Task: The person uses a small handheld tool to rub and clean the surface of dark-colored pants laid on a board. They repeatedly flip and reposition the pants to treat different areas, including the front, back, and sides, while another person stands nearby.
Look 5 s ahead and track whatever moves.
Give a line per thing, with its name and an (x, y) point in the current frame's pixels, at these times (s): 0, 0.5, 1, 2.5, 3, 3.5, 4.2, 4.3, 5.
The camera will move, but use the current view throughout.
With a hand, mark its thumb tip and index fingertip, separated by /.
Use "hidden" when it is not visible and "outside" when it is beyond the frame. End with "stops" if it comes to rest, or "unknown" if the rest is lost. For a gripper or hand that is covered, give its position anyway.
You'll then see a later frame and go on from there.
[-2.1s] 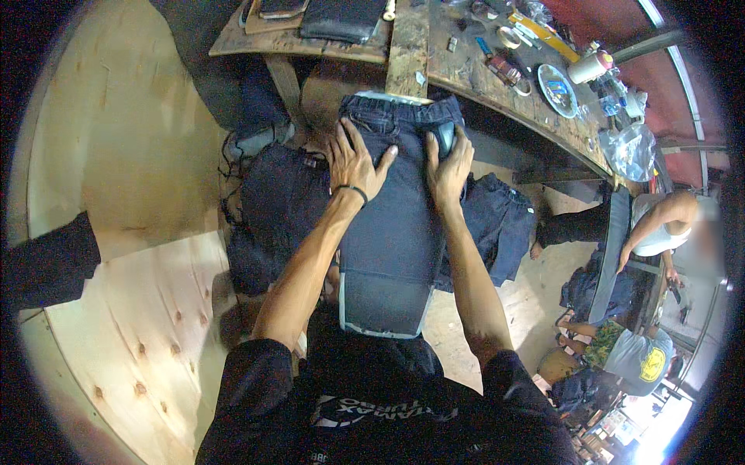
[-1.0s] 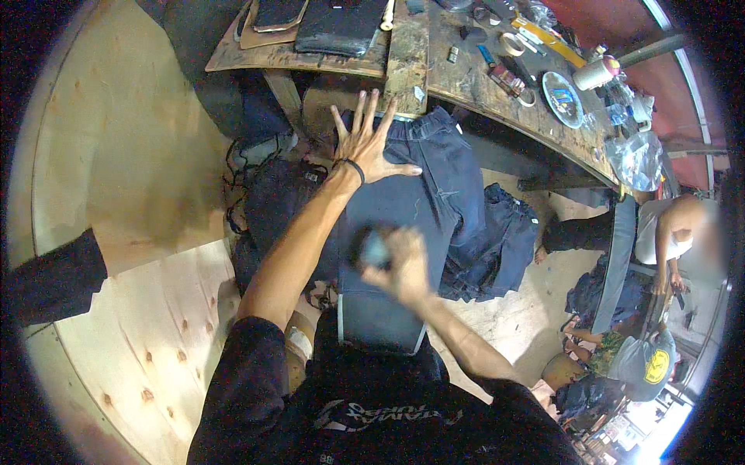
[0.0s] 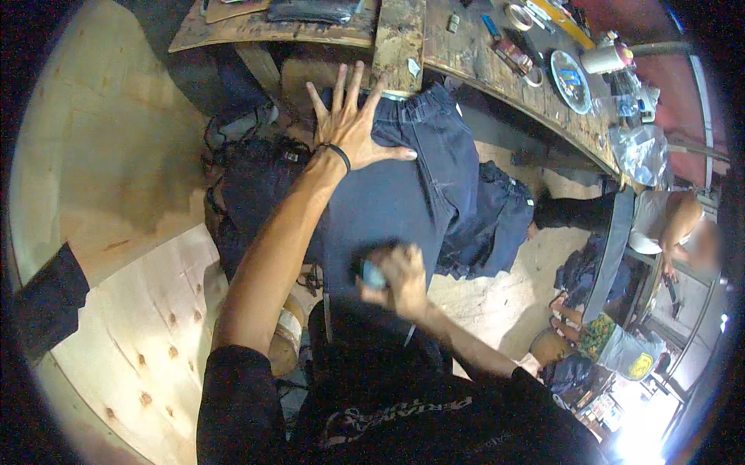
small blue-black scrubbing block: (374, 273) (394, 231) (360, 253) hidden (377, 243) (388, 254) stops
dark denim shorts: (396, 198) (392, 193) (407, 188) (490, 221) stops
left hand: (408, 156)/(381, 70) (408, 155)/(379, 72) (414, 157)/(384, 73) (442, 301)/(451, 272) (313, 277)/(298, 254) (420, 309)/(413, 272) (374, 263)/(325, 232) (377, 265)/(328, 233) (318, 269)/(289, 232)
right hand: (368, 298)/(373, 270) (377, 272)/(395, 245) (344, 273)/(358, 238) (497, 268)/(513, 273) (378, 232)/(402, 195) (504, 228)/(530, 216) (461, 203)/(486, 191) (462, 200)/(488, 187) (475, 268)/(490, 242)

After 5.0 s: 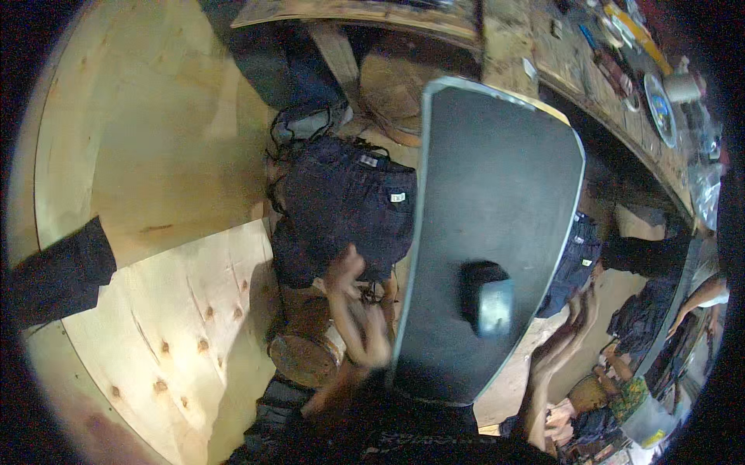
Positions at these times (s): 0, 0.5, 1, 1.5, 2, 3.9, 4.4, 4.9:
small blue-black scrubbing block: (489, 300) (526, 331) (539, 341) (548, 348) (548, 313) (452, 285) (495, 254) (441, 318)
dark denim shorts with DIOR print: (347, 207) (348, 211) (376, 360) (441, 355) (465, 273) (483, 228) stops
left hand: (395, 299)/(364, 248) (363, 212)/(369, 199) (399, 413)/(393, 402) (453, 323)/(427, 302) (523, 260)/(537, 194) (515, 182)/(504, 150) (513, 174)/(503, 139) (519, 172)/(510, 139)
right hand: (562, 313)/(580, 285) (518, 338)/(547, 314) (433, 408)/(437, 381) (537, 321)/(537, 309) (521, 295)/(535, 295) (433, 320)/(449, 293) (448, 315)/(466, 288) (420, 323)/(432, 291)

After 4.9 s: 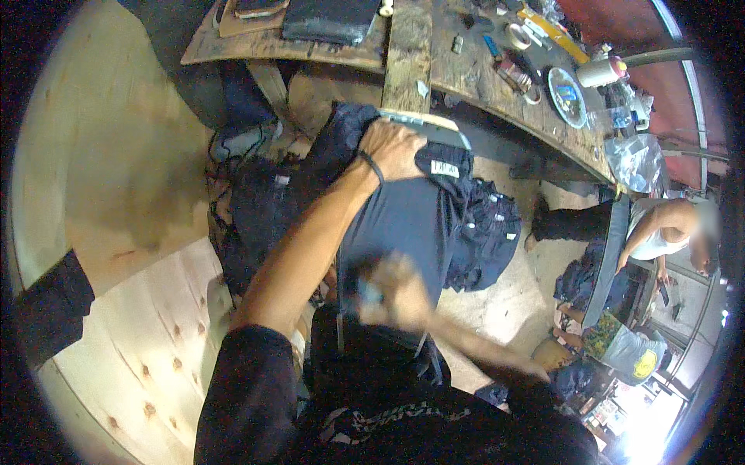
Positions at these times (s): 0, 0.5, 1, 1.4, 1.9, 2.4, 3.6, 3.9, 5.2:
small blue-black scrubbing block: (370, 291) (450, 167) (281, 256) (449, 213) (420, 253) (453, 228) (426, 192) (428, 219) (386, 311)
dark denim shorts with DIOR print: (393, 215) (390, 223) (393, 282) (388, 265) (402, 209) (396, 211) (403, 201) stops
left hand: (423, 170)/(414, 145) (375, 186)/(341, 151) (302, 285)/(296, 272) (408, 235)/(355, 191) (427, 184)/(402, 113) (357, 244)/(321, 225) unknown
right hand: (357, 301)/(362, 273) (420, 194)/(459, 165) (280, 282)/(292, 231) (429, 212)/(470, 197) (402, 244)/(431, 216) (429, 238)/(466, 222) (411, 210)/(433, 192) (409, 245)/(427, 222) (378, 319)/(386, 294)

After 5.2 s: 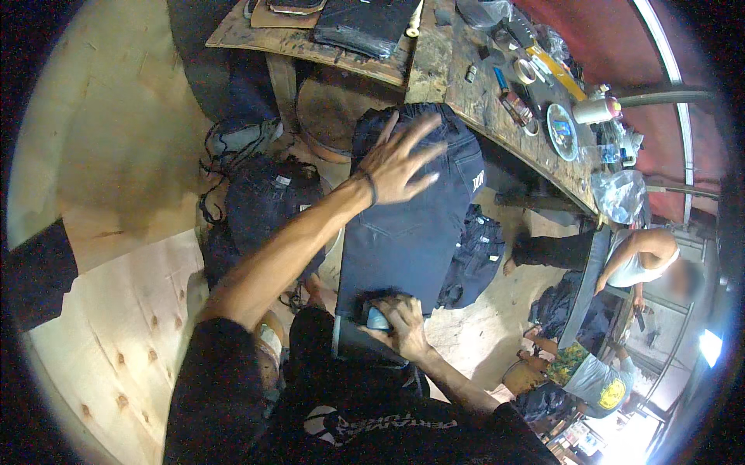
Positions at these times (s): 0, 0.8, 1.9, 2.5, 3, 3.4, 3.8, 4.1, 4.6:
small blue-black scrubbing block: (378, 317) (404, 262) (419, 327) (403, 206) (367, 295) (405, 260) (361, 333) (395, 289) (355, 335)
dark denim shorts with DIOR print: (410, 215) (407, 212) (382, 293) (393, 207) (389, 210) (386, 218) (396, 226) (390, 214) (394, 222)
left hand: (432, 180)/(443, 139) (419, 181)/(438, 158) (387, 315)/(407, 271) (449, 201)/(470, 141) (450, 195)/(463, 142) (453, 190)/(442, 153) (434, 175)/(427, 125) (433, 203)/(433, 131) (435, 200)/(433, 129)
right hand: (370, 325)/(380, 301) (398, 273)/(406, 254) (414, 323)/(441, 304) (381, 239)/(403, 217) (357, 294)/(372, 263) (371, 301)/(387, 269) (351, 342)/(364, 318) (385, 263)/(395, 257) (340, 361)/(346, 333)

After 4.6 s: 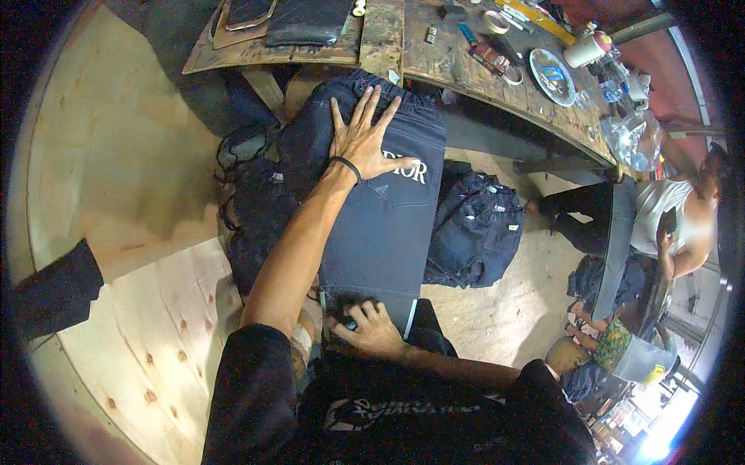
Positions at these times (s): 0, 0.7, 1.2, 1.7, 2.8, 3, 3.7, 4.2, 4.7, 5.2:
small blue-black scrubbing block: (349, 315) (379, 272) (449, 184) (376, 246) (418, 165) (426, 126) (427, 126) (359, 239) (370, 195) (380, 257)
dark denim shorts with DIOR print: (375, 195) (375, 196) (375, 197) (370, 247) (375, 217) (374, 194) (377, 197) (385, 184) (382, 176) (386, 182)
right hand: (340, 344)/(343, 314) (374, 278)/(377, 250) (408, 192)/(432, 172) (370, 263)/(387, 233) (405, 163)/(436, 141) (412, 132)/(440, 119) (412, 134)/(443, 118) (356, 237)/(364, 204) (360, 247)/(366, 213) (373, 259)/(383, 224)

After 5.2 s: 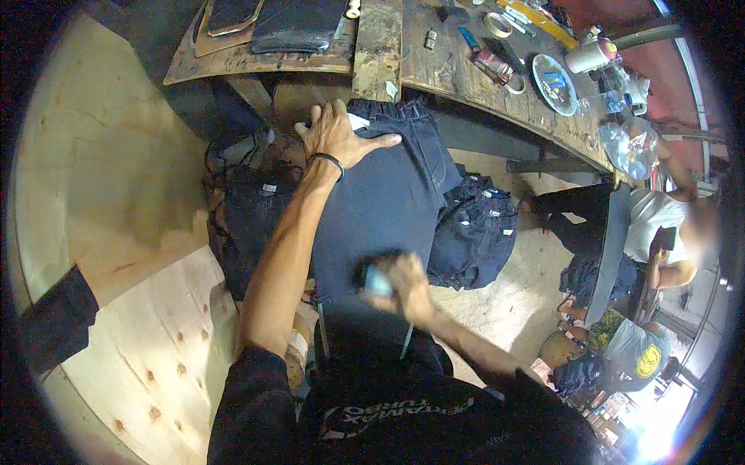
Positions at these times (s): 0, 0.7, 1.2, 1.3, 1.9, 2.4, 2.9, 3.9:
small blue-black scrubbing block: (378, 280) (373, 295) (417, 222) (408, 189) (428, 213) (440, 286) (490, 342) hidden
dark denim shorts with DIOR print: (382, 200) (377, 202) (375, 204) (373, 204) (374, 206) (366, 311) (464, 326) hidden
left hand: (397, 145)/(336, 108) (400, 142)/(358, 72) (403, 142)/(357, 72) (402, 142)/(357, 72) (322, 166)/(292, 152) (325, 285)/(315, 260) (442, 327)/(448, 295) (292, 199)/(289, 184)
right hand: (370, 279)/(380, 244) (369, 295)/(366, 257) (396, 257)/(405, 221) (401, 218)/(410, 182) (425, 192)/(452, 167) (434, 273)/(430, 254) (505, 340)/(517, 333) (412, 357)/(415, 352)

